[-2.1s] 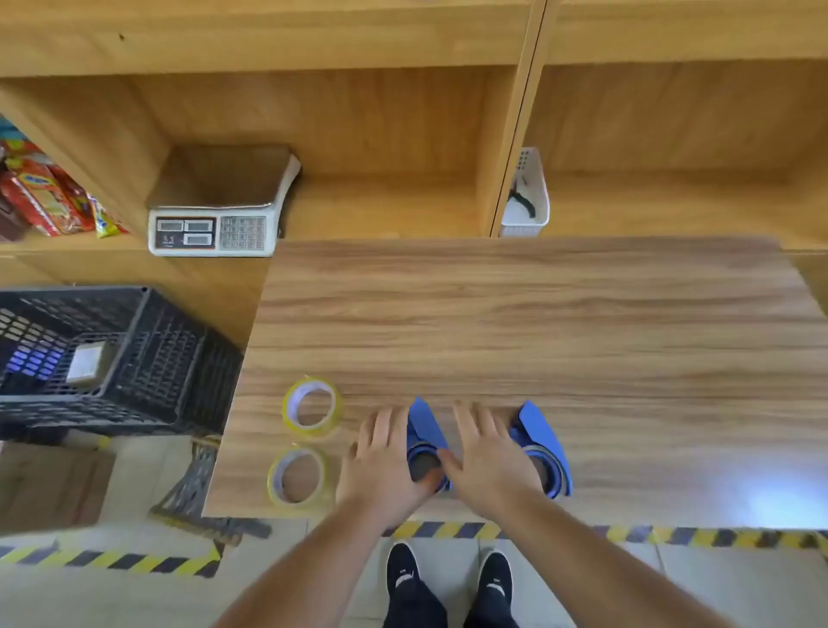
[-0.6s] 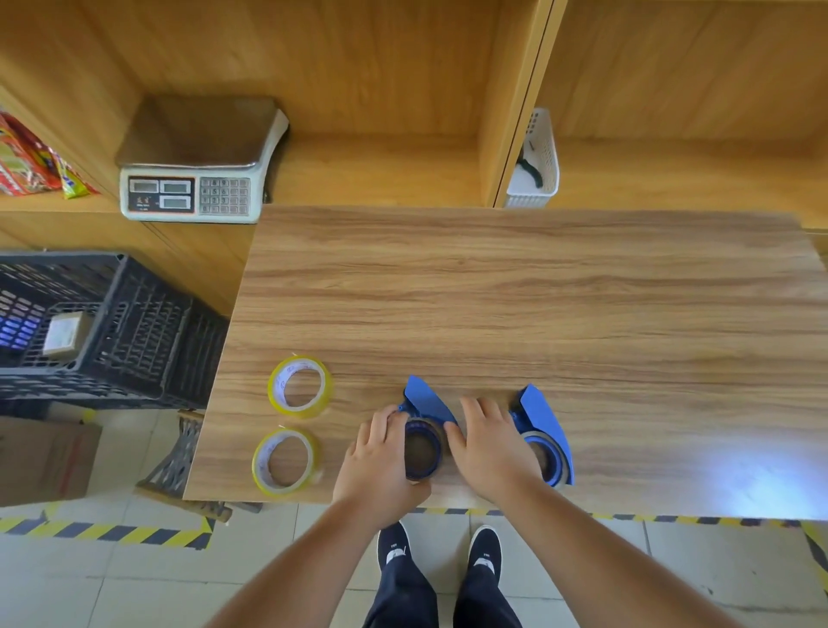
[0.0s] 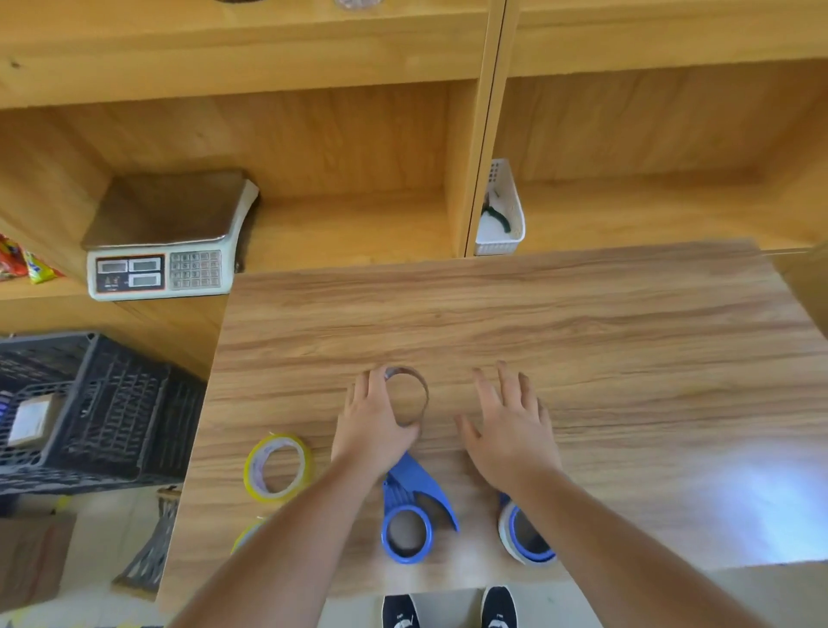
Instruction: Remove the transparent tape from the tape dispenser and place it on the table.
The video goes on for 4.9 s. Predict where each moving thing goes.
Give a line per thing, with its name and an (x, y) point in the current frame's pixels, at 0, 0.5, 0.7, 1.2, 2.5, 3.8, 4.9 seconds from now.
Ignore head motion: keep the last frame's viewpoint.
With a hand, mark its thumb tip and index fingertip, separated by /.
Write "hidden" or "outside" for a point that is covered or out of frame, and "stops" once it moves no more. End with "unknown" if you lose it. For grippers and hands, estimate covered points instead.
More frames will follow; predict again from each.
blue tape dispenser: (528, 526) (528, 526) (528, 526) (528, 526) (543, 501) (534, 502) (534, 502)
clear tape roll with red-printed core: (402, 396) (405, 364) stops
clear tape roll with white core: (525, 533) (525, 533) (525, 533) (525, 533) (535, 531) (514, 365) (509, 367)
left hand: (419, 423)/(387, 366) (419, 385)/(392, 340) (417, 387)/(392, 341) (472, 460)/(453, 380) (547, 561)/(525, 484) (531, 389)/(504, 326) (460, 429)/(431, 365)
right hand: (459, 412)/(476, 366) (476, 384)/(495, 346) (477, 384)/(495, 347) (499, 426)/(513, 383) (592, 538)/(579, 505) (568, 388)/(588, 357) (473, 424)/(493, 387)

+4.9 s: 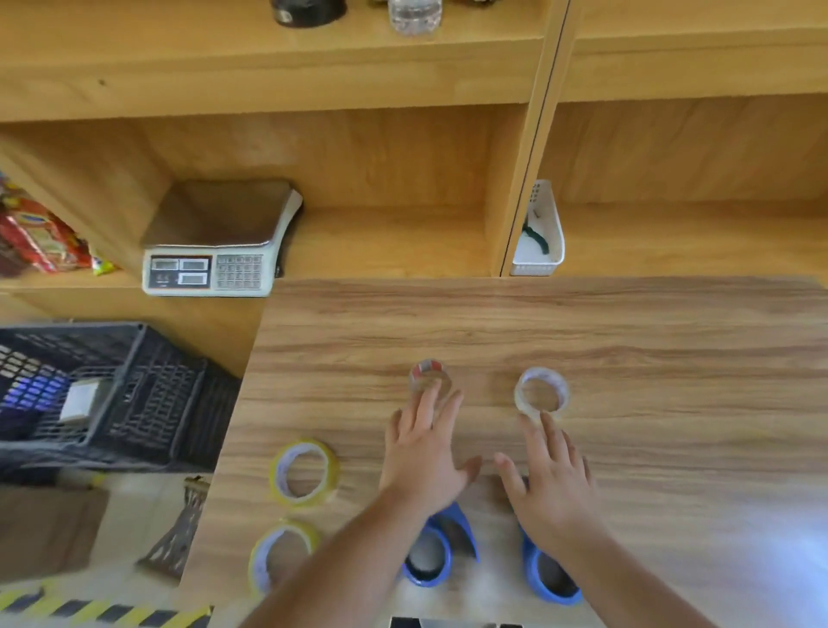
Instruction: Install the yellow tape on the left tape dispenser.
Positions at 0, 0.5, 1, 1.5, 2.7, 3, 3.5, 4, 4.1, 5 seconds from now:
blue tape dispenser: (437, 537) (437, 537) (437, 537) (437, 537) (437, 537) (425, 519) (433, 521) stops
yellow tape roll: (304, 471) (304, 471) (304, 468) (346, 487) (428, 550) (419, 555) (432, 552) stops
yellow tape roll: (283, 557) (283, 557) (283, 557) (283, 557) (283, 557) (283, 557) (274, 568) (282, 558) (285, 552) (560, 568)
left hand: (486, 456)/(460, 387) (339, 498)/(297, 441) (329, 489)/(272, 439) (373, 516)/(320, 452) (465, 569)/(397, 528) (448, 570)/(376, 526) (309, 591)/(228, 555) (308, 581)/(253, 531) (313, 574)/(258, 527) (606, 608)/(524, 524)
right hand: (501, 453)/(523, 415) (401, 514)/(426, 465) (386, 514)/(410, 463) (430, 516)/(448, 468) (475, 531)/(484, 493) (442, 529)/(456, 486) (328, 550)/(351, 493) (325, 544)/(350, 489) (334, 542)/(358, 488) (630, 552)/(634, 510)

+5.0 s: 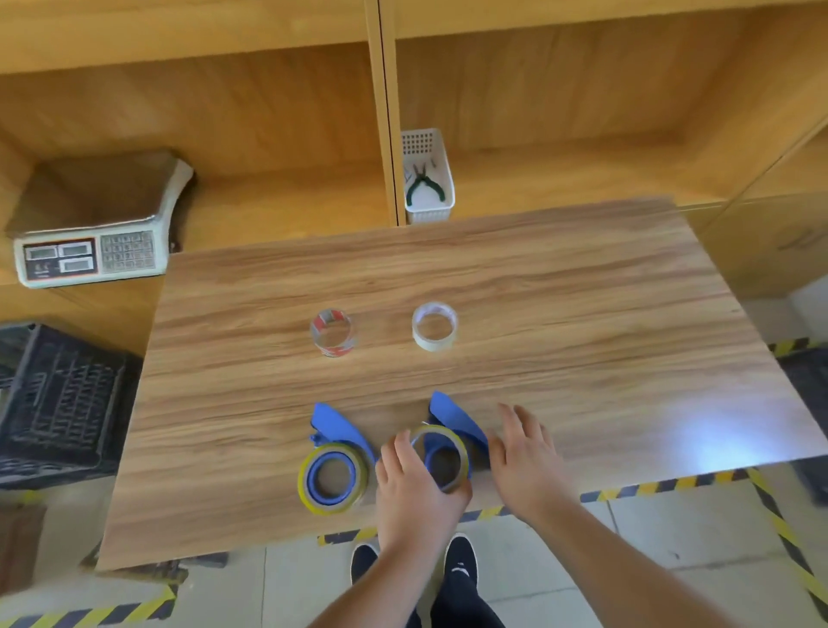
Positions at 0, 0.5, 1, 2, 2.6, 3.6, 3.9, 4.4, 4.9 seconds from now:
blue tape dispenser: (336, 451) (336, 451) (336, 451) (332, 451) (329, 452) (376, 343) (391, 363) (377, 406) (327, 481)
blue tape dispenser: (449, 434) (449, 434) (451, 439) (459, 449) stops
yellow tape roll: (333, 478) (333, 478) (333, 478) (329, 478) (326, 480) (346, 402) (381, 429) (375, 495) (378, 543)
yellow tape roll: (437, 458) (454, 463) (451, 463) stops
left hand: (474, 481)/(409, 431) (491, 482)/(428, 448) (487, 479)/(419, 437) (324, 473)/(303, 459) (313, 479)/(306, 470) (338, 398)/(301, 381) (294, 396)/(302, 354) (305, 444)/(315, 435) (331, 406)/(338, 410)
right hand: (495, 435)/(502, 403) (499, 439)/(504, 409) (480, 435)/(489, 403) (337, 465)/(365, 420) (342, 469)/(353, 451) (372, 382)/(380, 373) (370, 432)/(363, 399) (351, 480)/(326, 435) (315, 500)/(289, 484)

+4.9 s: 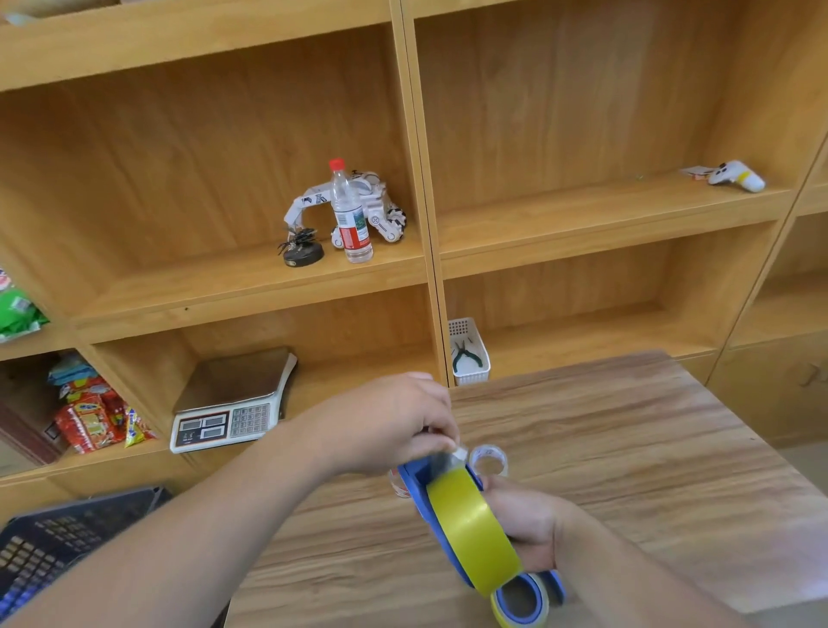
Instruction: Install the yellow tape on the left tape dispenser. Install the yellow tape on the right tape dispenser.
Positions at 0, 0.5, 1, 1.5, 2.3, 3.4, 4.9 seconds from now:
blue tape dispenser: (442, 509) (455, 487) (450, 464) (440, 482) (420, 507) (404, 581) (405, 577)
blue tape dispenser: (533, 592) (533, 592) (533, 592) (533, 592) (533, 592) (533, 592) (518, 578)
yellow tape roll: (475, 531) (486, 520) (469, 510) (464, 533) (433, 551) (403, 613) (399, 604)
left hand: (454, 438)/(454, 446) (468, 415)/(469, 419) (428, 385)/(428, 391) (413, 394)/(412, 403) (396, 436)/(407, 441) (388, 611)/(383, 607) (514, 581)/(485, 568)
right hand: (436, 522)/(421, 516) (438, 508)/(424, 502) (451, 509)/(441, 497) (449, 525)/(432, 516) (426, 545)/(418, 535) (416, 597)/(418, 572) (527, 582)/(539, 540)

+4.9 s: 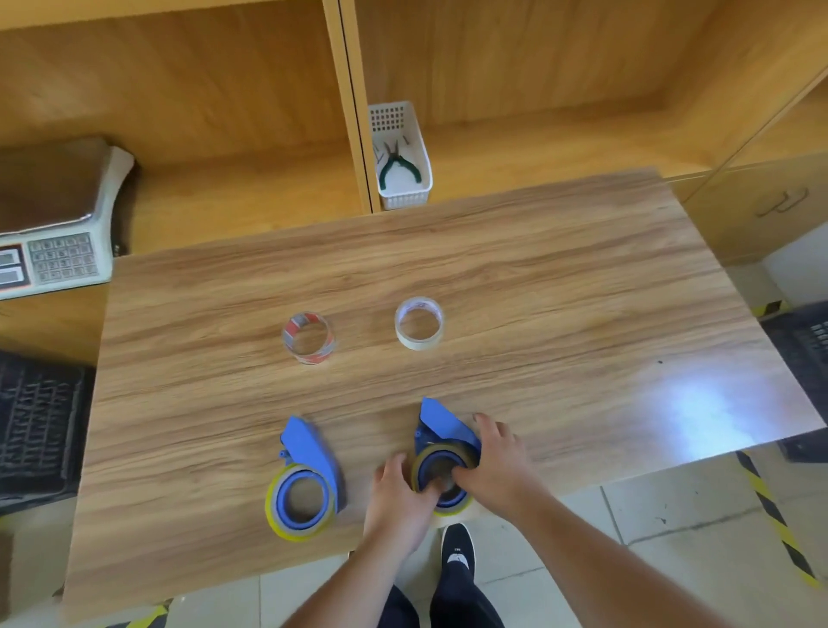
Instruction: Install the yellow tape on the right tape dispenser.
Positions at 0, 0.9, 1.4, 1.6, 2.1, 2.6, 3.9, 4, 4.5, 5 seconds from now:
blue tape dispenser: (444, 451) (447, 425) (457, 377) (456, 390) (435, 437) (408, 527) (409, 486) (404, 482) (407, 509) (433, 432)
yellow tape roll: (444, 477) (445, 459) (452, 429) (457, 458) (453, 531) (474, 614) (448, 592) (445, 583) (459, 616) (441, 501)
left hand: (441, 471)/(407, 449) (432, 450)/(412, 428) (419, 438)/(399, 424) (403, 459)/(396, 430) (418, 562)/(423, 568) (448, 569)/(440, 572) (346, 415)/(330, 439) (366, 429)/(353, 446) (377, 482)/(405, 486) (355, 380)/(372, 387)
right hand: (456, 472)/(474, 416) (468, 458)/(456, 418) (471, 432)/(462, 399) (481, 494)/(453, 455) (477, 577)/(407, 513) outside (469, 626)/(427, 595) outside/(428, 577) outside/(408, 589) (465, 529)/(441, 495)

